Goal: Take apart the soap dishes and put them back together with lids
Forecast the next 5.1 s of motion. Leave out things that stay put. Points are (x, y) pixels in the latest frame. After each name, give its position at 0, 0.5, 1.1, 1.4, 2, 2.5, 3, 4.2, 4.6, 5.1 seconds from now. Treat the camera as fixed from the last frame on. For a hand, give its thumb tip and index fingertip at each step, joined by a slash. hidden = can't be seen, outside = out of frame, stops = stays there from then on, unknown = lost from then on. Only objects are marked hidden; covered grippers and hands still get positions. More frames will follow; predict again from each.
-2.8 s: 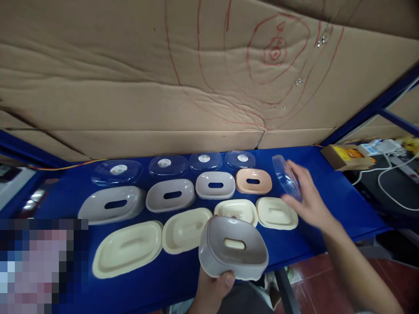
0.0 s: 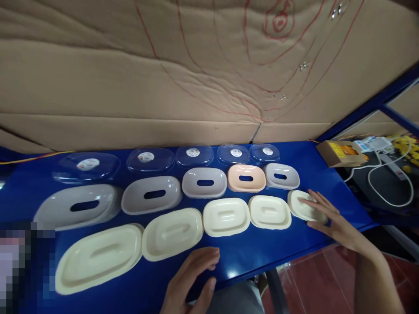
cream soap dish base: (306, 206) (305, 207) (296, 209) (289, 211) stops
clear lid with sticker: (86, 167) (86, 167) (86, 167) (86, 167) (82, 165) (56, 207) (62, 209) (58, 168) (53, 172) (53, 172)
gray slotted soap tray: (79, 207) (79, 207) (79, 207) (79, 207) (79, 207) (79, 207) (79, 207) (79, 207) (76, 205) (94, 255)
cream soap dish base: (100, 258) (100, 258) (100, 258) (100, 258) (100, 258) (100, 258) (100, 258) (100, 258) (100, 259) (90, 285)
left hand: (211, 277)/(219, 257) (192, 281)/(203, 272) (130, 277)/(140, 267) (133, 271)/(136, 260) (132, 279)/(137, 267) (133, 276)/(140, 266) (133, 277)/(140, 267) (112, 288)/(121, 276) (71, 302)/(69, 289) (56, 298)/outside
right hand: (309, 224)/(303, 202) (305, 219)/(301, 203) (222, 199)/(199, 175) (101, 179)/(88, 172) (84, 174)/(86, 158) (73, 227)/(58, 194) (81, 227)/(68, 198) (77, 182)/(77, 159) (84, 225)/(65, 198) (107, 275)/(83, 248)

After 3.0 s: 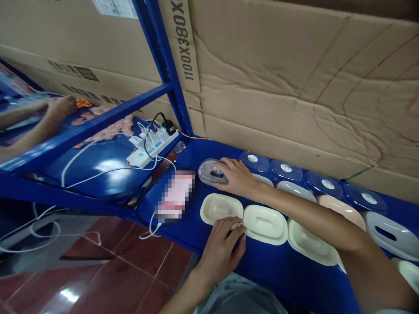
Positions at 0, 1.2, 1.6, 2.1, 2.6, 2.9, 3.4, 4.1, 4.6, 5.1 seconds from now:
clear lid with sticker: (213, 171) (218, 148) (222, 150) (222, 150) (222, 150) (222, 150) (221, 166) (218, 214) stops
gray slotted soap tray: (212, 176) (212, 176) (215, 171) (221, 205) (220, 210) (222, 209) (217, 214) (219, 219) stops
cream soap dish base: (222, 209) (222, 209) (222, 210) (217, 222) (220, 216) (223, 212) (220, 216) hidden hidden hidden
left hand: (241, 234)/(248, 231) (232, 232)/(240, 229) (211, 225)/(215, 217) (206, 218)/(199, 201) (214, 222)/(214, 199) (214, 222)/(217, 203) (211, 224)/(201, 197) (209, 218)/(207, 198) (211, 215)/(208, 199) (211, 215)/(207, 200)
right hand: (214, 185)/(214, 166) (220, 159)/(221, 146) (216, 185)/(214, 165) (225, 223)/(222, 198) (222, 234)/(217, 206) (221, 167)/(221, 151) (227, 180)/(228, 160) (226, 234)/(225, 210) (225, 236)/(224, 209) (227, 233)/(223, 208)

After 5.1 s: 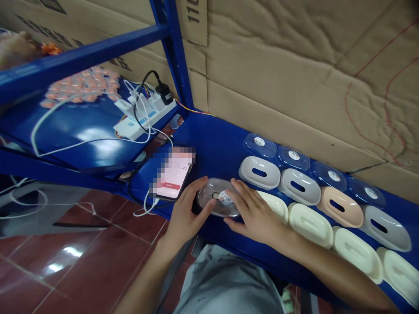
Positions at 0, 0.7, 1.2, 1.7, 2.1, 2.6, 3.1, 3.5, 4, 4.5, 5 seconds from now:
clear lid with sticker: (219, 197) (224, 205) (223, 205) (224, 201) (219, 181) (222, 135) (223, 125) stops
gray slotted soap tray: (219, 201) (223, 208) (221, 207) (222, 204) (217, 186) (220, 139) (221, 129) stops
gray slotted soap tray: (259, 173) (259, 173) (259, 173) (259, 173) (259, 173) (259, 173) (259, 173) (276, 171) (289, 180) (276, 198) (270, 200)
left hand: (212, 198)/(208, 181) (217, 208)/(215, 187) (209, 200)/(213, 183) (207, 200)/(212, 183) (215, 199)/(225, 183) (219, 146)/(224, 134) (243, 143)/(241, 124) (254, 188)/(260, 153) (260, 197)/(274, 160) (256, 217)/(274, 185) (250, 218)/(271, 186)
right hand: (227, 217)/(225, 192) (230, 227)/(230, 199) (226, 229)/(229, 199) (227, 224)/(228, 196) (252, 214)/(257, 183) (274, 234)/(274, 211) (267, 257)/(263, 228) (266, 241)/(260, 223) (294, 235)/(295, 221) (283, 222)/(284, 206) (281, 223)/(277, 212)

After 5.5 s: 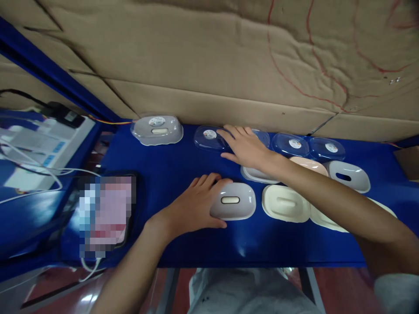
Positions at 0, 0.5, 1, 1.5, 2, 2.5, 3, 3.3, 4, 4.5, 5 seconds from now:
clear lid with sticker: (211, 138) (223, 148) (231, 198) (231, 203) (230, 202) (230, 202) (231, 201) (232, 200) (214, 167) (201, 130) (201, 130)
gray slotted soap tray: (231, 201) (228, 201) (232, 203) (232, 206) (230, 206) (230, 206) (231, 205) (232, 204) (214, 171) (201, 134) (201, 134)
left hand: (222, 224)/(232, 185) (221, 198)/(214, 147) (223, 222)/(234, 175) (220, 229)/(234, 180) (222, 224)/(235, 181) (221, 222)/(236, 181) (220, 217)/(235, 180) (224, 218)/(235, 180) (210, 182)/(213, 152) (199, 142)/(201, 125) (223, 157)/(223, 133)
right hand: (224, 153)/(219, 131) (236, 170)/(233, 143) (247, 215)/(242, 196) (248, 219)/(240, 201) (246, 217)/(238, 199) (246, 218)/(238, 199) (246, 216)/(239, 196) (245, 217)/(244, 179) (254, 208)/(258, 174) (262, 217)/(255, 196) (265, 211)/(257, 199)

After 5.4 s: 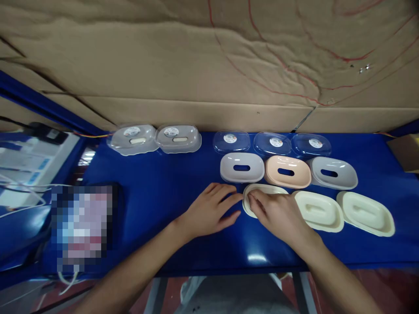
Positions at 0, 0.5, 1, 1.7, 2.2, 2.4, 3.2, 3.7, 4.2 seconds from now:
clear lid with sticker: (232, 142) (232, 142) (232, 142) (232, 142) (232, 142) (232, 142) (232, 142) (230, 143) (236, 152)
gray slotted soap tray: (242, 168) (242, 168) (242, 169) (228, 197) (235, 199) (234, 200) (234, 202) (223, 191) (215, 198)
cream soap dish base: (264, 200) (252, 207) (238, 205) hidden hidden hidden hidden hidden hidden
left hand: (238, 211)/(242, 200) (236, 230)/(235, 211) (228, 227)/(225, 202) (224, 226)/(231, 183) (229, 222)/(237, 185) (229, 218)/(238, 186) (234, 226)/(239, 188) (218, 212)/(222, 176) (204, 218)/(214, 168)
right hand: (253, 196)/(252, 200) (253, 193)/(245, 184) (252, 186)/(243, 180) (238, 217)/(231, 214) (243, 219)/(237, 219) (242, 221)/(239, 223) (234, 222)/(232, 221) (239, 159)/(235, 139) (236, 167)/(234, 146)

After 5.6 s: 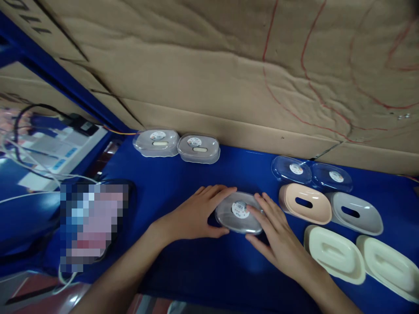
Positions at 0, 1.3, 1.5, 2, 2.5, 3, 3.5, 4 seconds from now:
clear lid with sticker: (239, 212) (239, 154) stops
gray slotted soap tray: (239, 217) (239, 158) stops
peach slotted soap tray: (306, 203) (306, 203) (306, 203) (306, 203) (306, 203) (295, 203) (293, 205) (258, 224)
cream soap dish base: (335, 254) (335, 254) (335, 254) (308, 249) (255, 234) (253, 228) (257, 226) hidden
left hand: (226, 230)/(238, 189) (241, 169)/(249, 157) (249, 199)/(264, 180) (249, 224)/(262, 209) (246, 252)/(259, 209) (235, 237)/(251, 205) (242, 243)/(249, 207) (245, 242)/(253, 194)
right hand: (251, 232)/(246, 208) (295, 208)/(292, 202) (282, 208)/(282, 204) (299, 237)/(293, 228) (287, 223)/(279, 210) (286, 218)/(289, 196) (288, 219)/(294, 196) (257, 243)/(255, 216)

